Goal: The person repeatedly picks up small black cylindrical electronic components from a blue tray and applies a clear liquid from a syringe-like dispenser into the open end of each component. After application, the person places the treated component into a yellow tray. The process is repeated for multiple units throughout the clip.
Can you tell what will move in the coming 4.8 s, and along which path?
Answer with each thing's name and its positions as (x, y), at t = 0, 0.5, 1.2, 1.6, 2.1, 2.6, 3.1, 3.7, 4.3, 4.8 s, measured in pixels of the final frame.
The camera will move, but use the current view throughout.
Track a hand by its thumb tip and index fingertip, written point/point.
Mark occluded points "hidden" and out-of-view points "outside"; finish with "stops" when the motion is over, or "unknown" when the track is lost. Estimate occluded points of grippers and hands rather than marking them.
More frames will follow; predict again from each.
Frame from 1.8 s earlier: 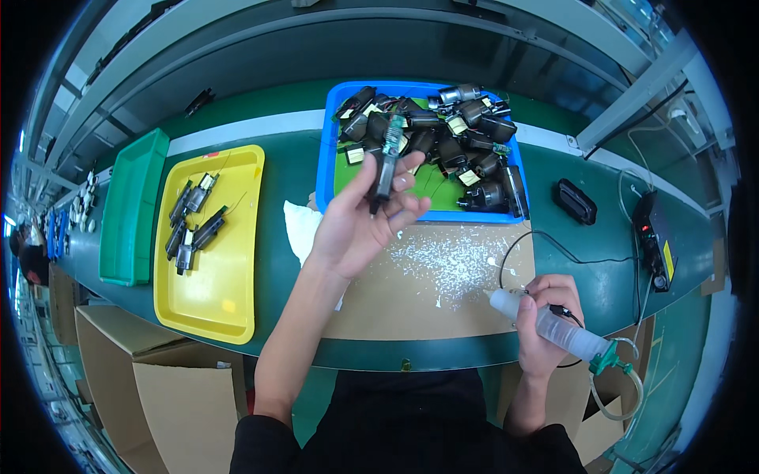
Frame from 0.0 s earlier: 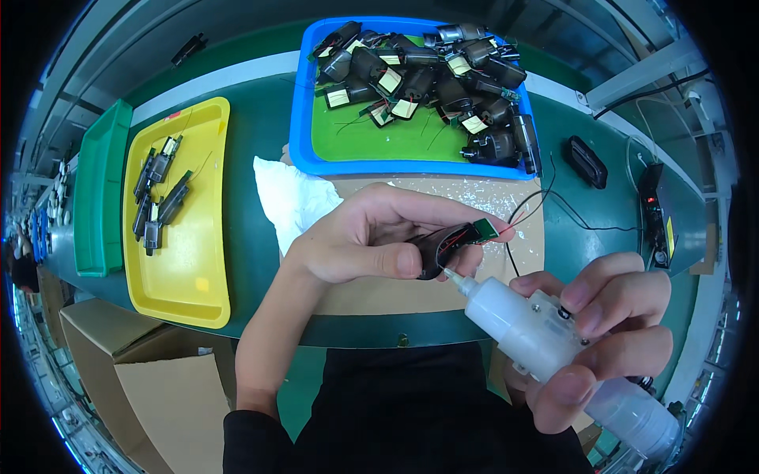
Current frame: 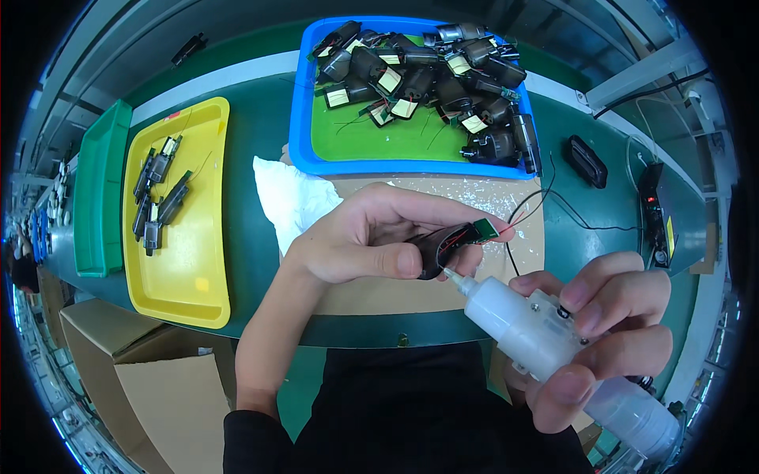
syringe-like glue dispenser: (567, 361) (561, 364) (557, 359) (560, 362) (560, 359) (562, 361) (593, 331) (608, 333) (603, 326) (584, 337)
black electronic component: (445, 246) (442, 247) (433, 248) (430, 253) (429, 251) (428, 251) (228, 180) (196, 175) stops
black electronic component: (374, 69) (374, 69) (374, 69) (374, 69) (374, 69) (374, 69) (374, 69) (391, 56) (460, 220) (457, 235)
left hand: (413, 273)/(480, 219) (424, 283)/(479, 220) (408, 290)/(479, 222) (402, 296)/(479, 224) (405, 296)/(478, 224) (398, 300)/(478, 228) (249, 185)/(250, 133) (366, 70)/(381, 47) (443, 165)/(495, 179) (437, 221)/(497, 202)
right hand: (543, 398)/(578, 354) (533, 400)/(573, 357) (533, 409)/(576, 357) (534, 411)/(578, 362) (544, 407)/(578, 360) (553, 411)/(580, 359) (584, 337)/(605, 311) (598, 321)/(600, 306) (597, 338)/(607, 306) (575, 357)/(589, 323)

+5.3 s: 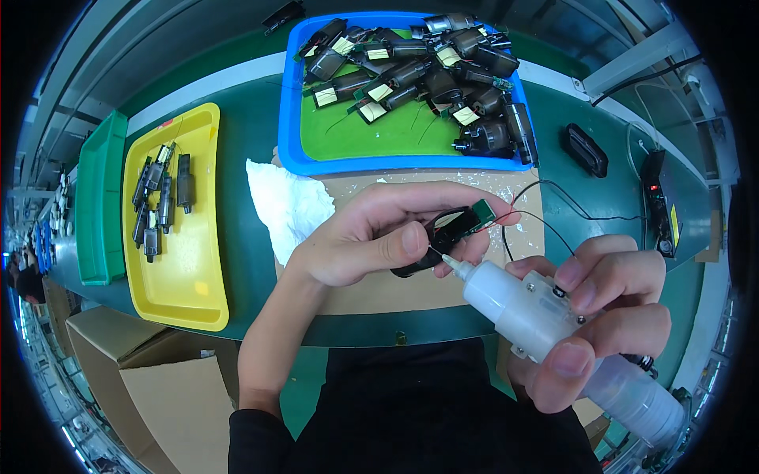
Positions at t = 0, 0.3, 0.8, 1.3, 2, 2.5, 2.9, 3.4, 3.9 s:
syringe-like glue dispenser: (572, 348) (560, 357) (555, 363) (560, 361) (556, 364) (578, 366) (597, 330) (606, 335) (600, 331)
black electronic component: (436, 238) (444, 238) (442, 242) (439, 247) (437, 252) (382, 205) (272, 185) (199, 176) (199, 176)
black electronic component: (398, 78) (398, 78) (398, 78) (398, 78) (398, 78) (398, 78) (398, 78) (389, 47) (349, 83)
left hand: (414, 235)/(479, 207) (419, 245)/(477, 208) (414, 250)/(479, 218) (415, 262)/(484, 228) (416, 267)/(485, 233) (384, 234)/(419, 165) (246, 125)/(239, 93) (385, 56)/(383, 27) (350, 95)/(360, 65)
right hand: (548, 366)/(575, 330) (525, 379)/(574, 349) (525, 392)/(575, 360) (535, 398)/(580, 352) (535, 416)/(578, 358) (577, 404)/(596, 359) (572, 316)/(592, 303) (585, 320)/(598, 306) (583, 317)/(597, 301)

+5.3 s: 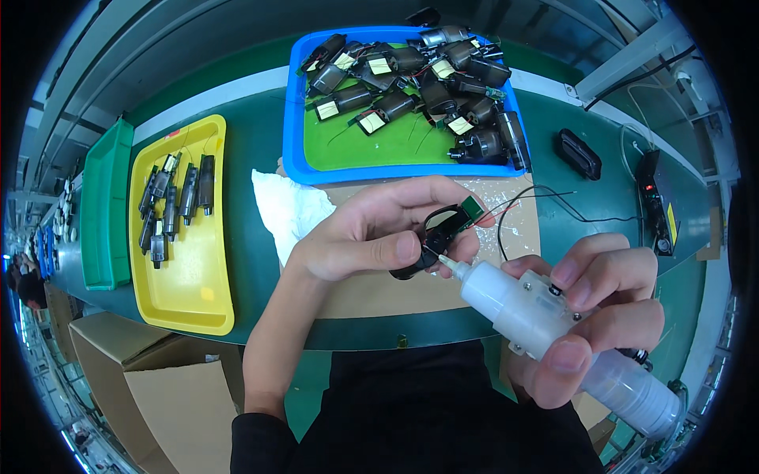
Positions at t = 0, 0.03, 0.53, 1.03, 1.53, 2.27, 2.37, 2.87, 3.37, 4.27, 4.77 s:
syringe-like glue dispenser: (567, 345) (567, 345) (559, 349) (558, 346) (558, 348) (565, 314) (565, 310) (567, 295) (556, 275) (548, 281) (592, 293)
black electronic component: (432, 238) (431, 238) (439, 240) (437, 245) (435, 251) (431, 255) (432, 255) (234, 199) (191, 269) stops
black electronic component: (423, 17) (423, 17) (423, 17) (423, 17) (423, 17) (423, 17) (423, 17) (423, 17) (423, 17) outside (360, 166)
left hand: (417, 243)/(464, 210) (417, 244)/(463, 210) (418, 264)/(466, 213) (422, 264)/(465, 220) (423, 274)/(468, 224) (420, 275)/(467, 227) (417, 277)/(468, 226) (262, 207)/(263, 155) (471, 21)/(470, 12) outside (338, 123)/(412, 116)
right hand: (554, 365)/(574, 326) (553, 366)/(574, 327) (522, 362)/(570, 333) (520, 368)/(567, 340) (527, 376)/(568, 347) unknown

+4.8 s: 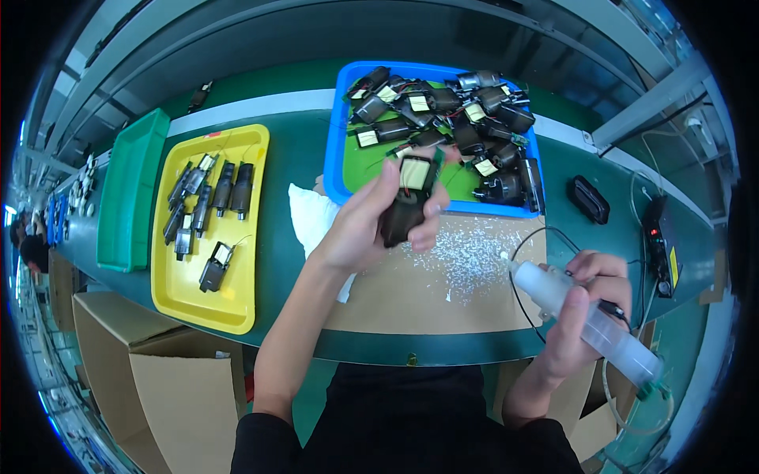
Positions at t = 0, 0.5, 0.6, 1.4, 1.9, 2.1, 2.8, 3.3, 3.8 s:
syringe-like glue dispenser: (587, 322) (547, 343) (545, 342) (526, 353) (531, 354) (531, 349) (534, 357) (531, 354) (531, 318)
black electronic component: (408, 199) (435, 255) (434, 257) (444, 254) (444, 258) (443, 257) (438, 264) (436, 265) (249, 201)
left hand: (389, 157)/(450, 158) (424, 245)/(473, 230) (424, 248)/(471, 232) (422, 265)/(466, 241) (421, 269)/(470, 245) (419, 268)/(469, 246) (415, 283)/(469, 260) (415, 285)/(467, 259) (261, 204)/(259, 170)
right hand: (571, 288)/(581, 296) (525, 349)/(554, 322) (519, 350)/(553, 322) (488, 369)/(539, 354) (495, 366)/(541, 349) (494, 365)/(541, 345) (515, 376)/(551, 350) (515, 386)/(549, 354) (483, 296)/(502, 297)

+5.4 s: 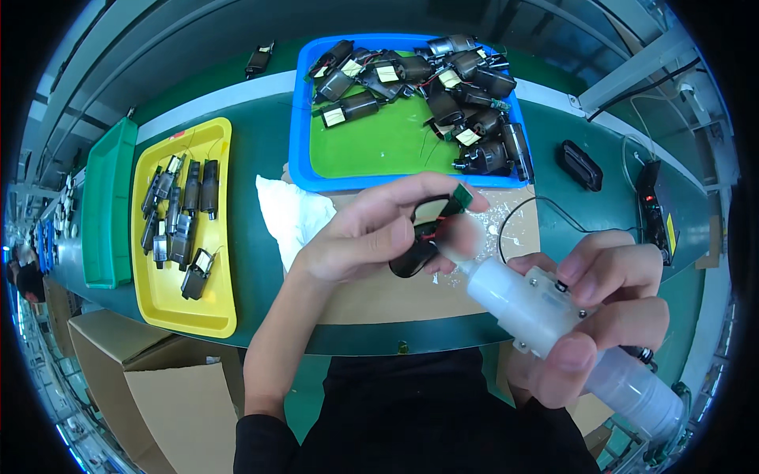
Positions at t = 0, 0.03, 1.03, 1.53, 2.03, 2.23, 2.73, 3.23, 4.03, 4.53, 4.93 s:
syringe-like glue dispenser: (572, 346) (567, 345) (544, 350) (545, 354) (544, 358) (543, 360) (548, 359) (560, 373) (557, 296) (576, 308) (600, 335)
black electronic component: (425, 236) (426, 238) (429, 254) (428, 258) (426, 262) (426, 263) (427, 265) (390, 200) (203, 230) stops
black electronic component: (349, 110) (349, 110) (349, 110) (349, 110) (349, 110) (349, 110) (349, 110) (349, 110) (355, 92) (383, 152) (425, 180)
left hand: (406, 220)/(462, 188) (405, 228)/(463, 195) (405, 274)/(469, 231) (403, 280)/(466, 236) (400, 288)/(468, 241) (400, 291)/(467, 243) (401, 287)/(468, 246) (373, 223)/(413, 171) (361, 108)/(371, 83) (346, 118)/(401, 107) (390, 143)/(456, 149)
right hand: (556, 361)/(581, 322) (549, 362)/(576, 322) (513, 374)/(555, 341) (512, 380)/(553, 350) (513, 387)/(553, 354) (515, 388)/(554, 355) (530, 386)/(564, 352) (566, 402)/(584, 369) (511, 268)/(528, 269) (532, 273)/(551, 275) (596, 330)/(601, 308)

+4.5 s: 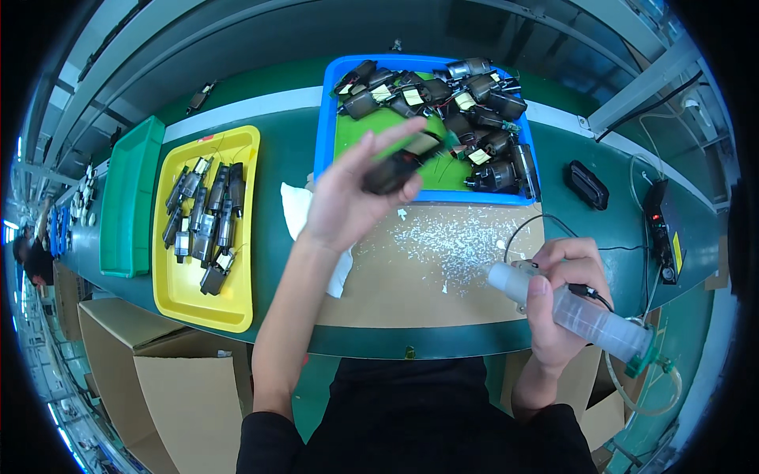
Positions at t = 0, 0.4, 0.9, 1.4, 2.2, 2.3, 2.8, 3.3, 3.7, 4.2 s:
syringe-like glue dispenser: (572, 313) (590, 332) (557, 333) (551, 339) (546, 344) (546, 346) (544, 351) (542, 351) (545, 347) (537, 294)
black electronic component: (401, 166) (437, 195) (435, 246) (442, 255) (445, 258) (445, 259) (442, 262) (441, 265) (442, 261) (229, 201)
left hand: (369, 134)/(418, 126) (407, 159)/(467, 166) (417, 230)/(471, 224) (429, 253)/(469, 236) (424, 265)/(468, 241) (422, 268)/(468, 241) (419, 273)/(473, 250) (421, 277)/(470, 253) (420, 274)/(471, 250) (248, 213)/(243, 181)
right hand: (531, 279)/(549, 282) (583, 325)/(592, 309) (537, 350)/(565, 316) (526, 354)/(560, 317) (523, 361)/(553, 335) (521, 362)/(553, 337) (538, 371)/(561, 342) (532, 375)/(558, 341) (539, 372)/(562, 339) (501, 276)/(517, 278)

